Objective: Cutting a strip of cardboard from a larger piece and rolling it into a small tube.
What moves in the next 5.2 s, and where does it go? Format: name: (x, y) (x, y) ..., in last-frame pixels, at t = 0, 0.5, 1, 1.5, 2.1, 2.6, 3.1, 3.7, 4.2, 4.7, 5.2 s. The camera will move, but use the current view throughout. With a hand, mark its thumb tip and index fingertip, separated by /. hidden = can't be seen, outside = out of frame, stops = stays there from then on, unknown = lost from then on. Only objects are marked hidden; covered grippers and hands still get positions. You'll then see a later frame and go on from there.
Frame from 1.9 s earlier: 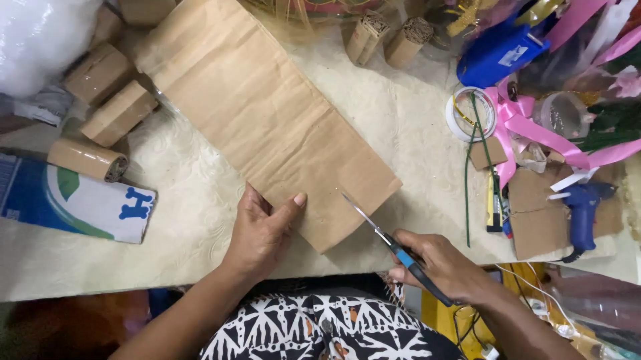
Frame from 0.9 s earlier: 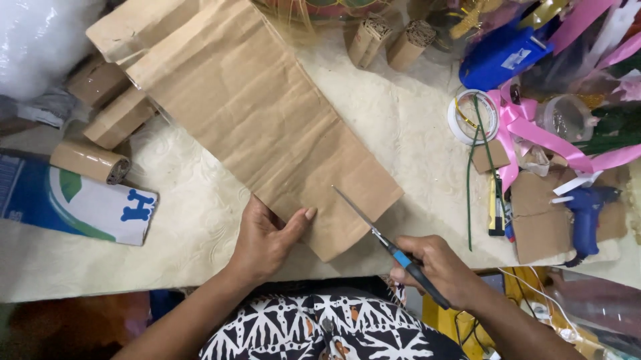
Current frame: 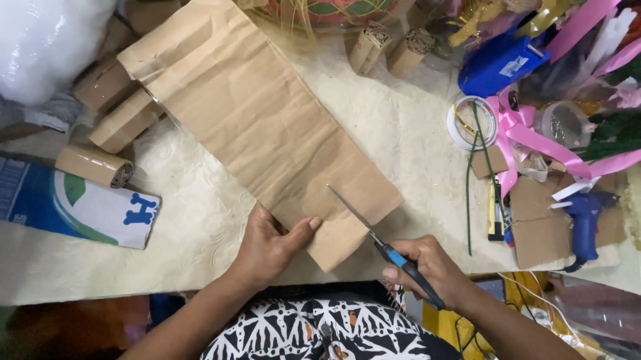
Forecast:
blue and black scissors: (387, 250) (436, 283) (444, 244) (419, 228) (432, 266) (389, 244) (382, 241) (382, 241) (378, 241) (382, 244) (380, 235)
larger brown cardboard piece: (265, 132) (271, 138) (284, 143) (287, 142) (251, 111) (255, 111) (262, 128) (259, 126) (255, 126) (238, 119) (260, 134)
left hand: (318, 218)/(310, 197) (308, 208)/(293, 180) (313, 216)/(305, 185) (313, 218)/(314, 200) (310, 210)/(296, 180) (319, 212)/(308, 188) (313, 210)/(300, 184) (299, 194)/(301, 177) (309, 201)/(313, 200) (302, 195)/(277, 231) (309, 199)/(304, 192)
right hand: (381, 271)/(392, 281) (450, 301)/(446, 306) (441, 270)/(463, 256) (427, 254)/(427, 226) (427, 296)/(444, 282) (390, 275)/(378, 274) (374, 273)/(380, 264) (365, 263)/(399, 264) (359, 259)/(375, 258) (367, 269)/(379, 259) (367, 258)/(385, 256)

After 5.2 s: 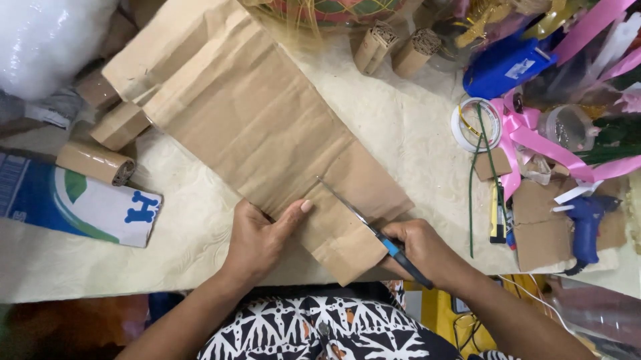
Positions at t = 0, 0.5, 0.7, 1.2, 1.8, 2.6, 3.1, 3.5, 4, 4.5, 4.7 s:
larger brown cardboard piece: (262, 135) (271, 141) (276, 145) (239, 121) (278, 138) (262, 131) (270, 132) (281, 140) (295, 152) (298, 156) (298, 159)
left hand: (311, 202)/(307, 194) (307, 204)/(305, 193) (310, 202)/(307, 195) (298, 188)/(293, 184) (314, 209)/(310, 198) (314, 204)/(313, 208) (294, 187)/(301, 182) (311, 189)/(274, 220) (304, 184)/(285, 219) (304, 187)/(312, 184) (312, 190)/(316, 198)
right hand: (369, 260)/(387, 258) (379, 262)/(403, 262) (378, 259)/(404, 250) (377, 258)/(401, 260) (383, 252)/(391, 246) (369, 265)/(379, 244) (368, 258)/(386, 251) (361, 271)/(383, 251) (379, 249)/(382, 242) (377, 250)/(397, 251) (366, 243)/(380, 243)

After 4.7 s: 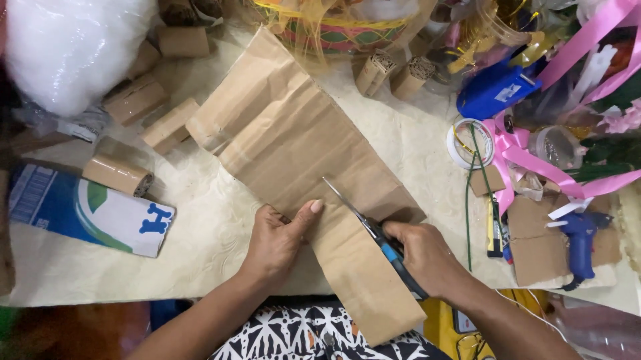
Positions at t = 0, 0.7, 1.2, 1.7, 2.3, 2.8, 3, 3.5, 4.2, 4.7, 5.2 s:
blue and black scissors: (381, 241) (397, 241) (394, 236) (398, 240) (399, 234) (392, 228) (395, 229) (387, 225) (378, 221) (371, 214) (355, 200)
larger brown cardboard piece: (306, 174) (335, 199) (340, 207) (344, 218) (350, 224) (349, 226) (349, 226) (353, 232) (358, 243) (362, 253) (364, 256)
left hand: (318, 203)/(322, 211) (324, 199)/(332, 200) (329, 201)/(331, 201) (299, 179)/(309, 184) (288, 172)/(296, 169) (302, 188)/(295, 175) (313, 191)/(301, 175) (319, 197)/(310, 182) (320, 190)/(319, 186) (283, 195)/(294, 200) (287, 182)/(302, 187)
right hand: (369, 256)/(382, 257) (390, 262)/(424, 260) (386, 254)/(403, 251) (396, 264)/(407, 255) (394, 252)/(412, 247) (389, 250)/(409, 241) (391, 248)/(409, 241) (381, 243)/(396, 233) (373, 239)/(391, 231) (365, 237)/(379, 224) (349, 221)/(369, 210)

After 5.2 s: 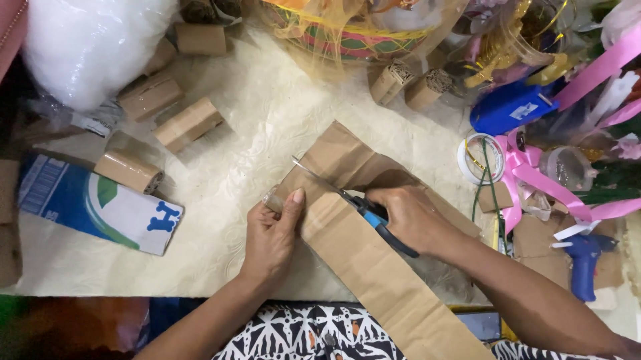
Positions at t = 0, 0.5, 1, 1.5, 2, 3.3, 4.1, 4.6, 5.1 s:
blue and black scissors: (363, 208) (347, 195) (340, 191) (396, 155) (453, 169) (443, 147) (439, 150) (436, 144) (436, 144)
larger brown cardboard piece: (369, 264) (367, 264) (371, 260) (312, 190) (278, 137) stops
narrow cardboard strip: (396, 178) (396, 178) (396, 178) (396, 178) (396, 178) (396, 178) (396, 178) (405, 175) (418, 188)
left hand: (298, 187)/(312, 192) (296, 189)/(306, 196) (296, 184)/(309, 194) (244, 101)/(229, 97) (325, 104)/(320, 57) (423, 158)/(423, 136) (415, 134)/(426, 128) (365, 177)/(381, 137) (344, 114)/(343, 126)
right hand: (356, 228)/(376, 219) (351, 210)/(365, 201) (333, 211)/(361, 207) (378, 180)/(404, 177) (440, 186)/(475, 188) (444, 156)/(450, 148) (454, 140)/(477, 143) (441, 207)/(462, 194) (437, 244)/(441, 253)

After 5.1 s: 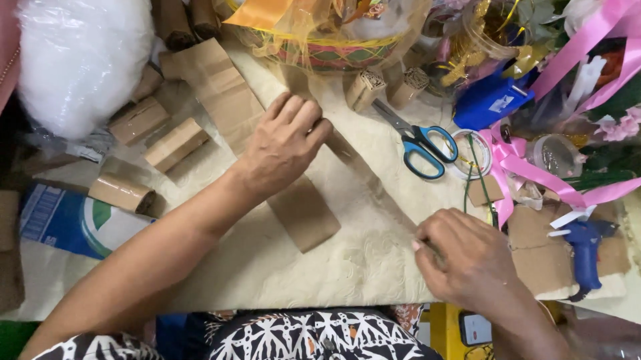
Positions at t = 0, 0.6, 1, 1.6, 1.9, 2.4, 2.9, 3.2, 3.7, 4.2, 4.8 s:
narrow cardboard strip: (361, 172) (303, 192) (276, 176) (269, 157) (267, 159) (273, 156) (274, 157) (269, 161) (265, 160) (262, 154) (247, 151)
left hand: (316, 118)/(317, 130) (276, 126)/(283, 129) (244, 164)/(269, 133) (310, 254)/(318, 240) (313, 253)/(316, 241) (317, 254)/(309, 259) (313, 256)/(308, 253) (314, 256)/(313, 252) (310, 253)/(310, 246) (312, 244)/(304, 248) (310, 233)/(310, 231)
right hand: (421, 237)/(425, 245) (375, 262)/(345, 240) (346, 240)/(324, 223) (335, 242)/(318, 220) (333, 246)/(332, 237) (326, 256)/(336, 255) (325, 246)/(338, 249) (324, 245)/(338, 248) (328, 256)/(333, 241) (330, 232)/(328, 237) (323, 225)/(323, 219)

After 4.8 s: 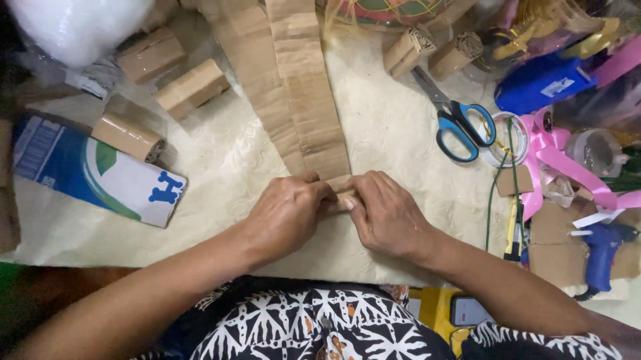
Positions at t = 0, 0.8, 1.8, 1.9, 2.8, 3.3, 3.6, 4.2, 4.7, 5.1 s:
larger brown cardboard piece: (268, 102) (268, 102) (268, 102) (268, 102) (268, 102) (268, 102) (268, 102) (268, 102) (298, 125) (279, 131)
narrow cardboard strip: (311, 102) (308, 94) (306, 93) (305, 94) (313, 119) (311, 114) (309, 115) (331, 125) (363, 136) (373, 140)
left hand: (331, 205)/(331, 203) (333, 203)/(328, 182) (320, 181)/(320, 174) (318, 183)/(320, 174) (331, 192)/(324, 196) (325, 193)/(318, 177) (315, 182)/(313, 180) (336, 185)/(335, 180) (334, 228)/(326, 152) (316, 216)/(324, 175)
right hand: (347, 198)/(347, 192) (342, 184)/(343, 188) (333, 178)/(343, 177) (334, 178)/(344, 176) (349, 203)/(343, 193) (348, 185)/(335, 179) (346, 172)/(339, 171) (349, 192)/(348, 178) (375, 195)/(378, 189) (381, 193)/(384, 188)

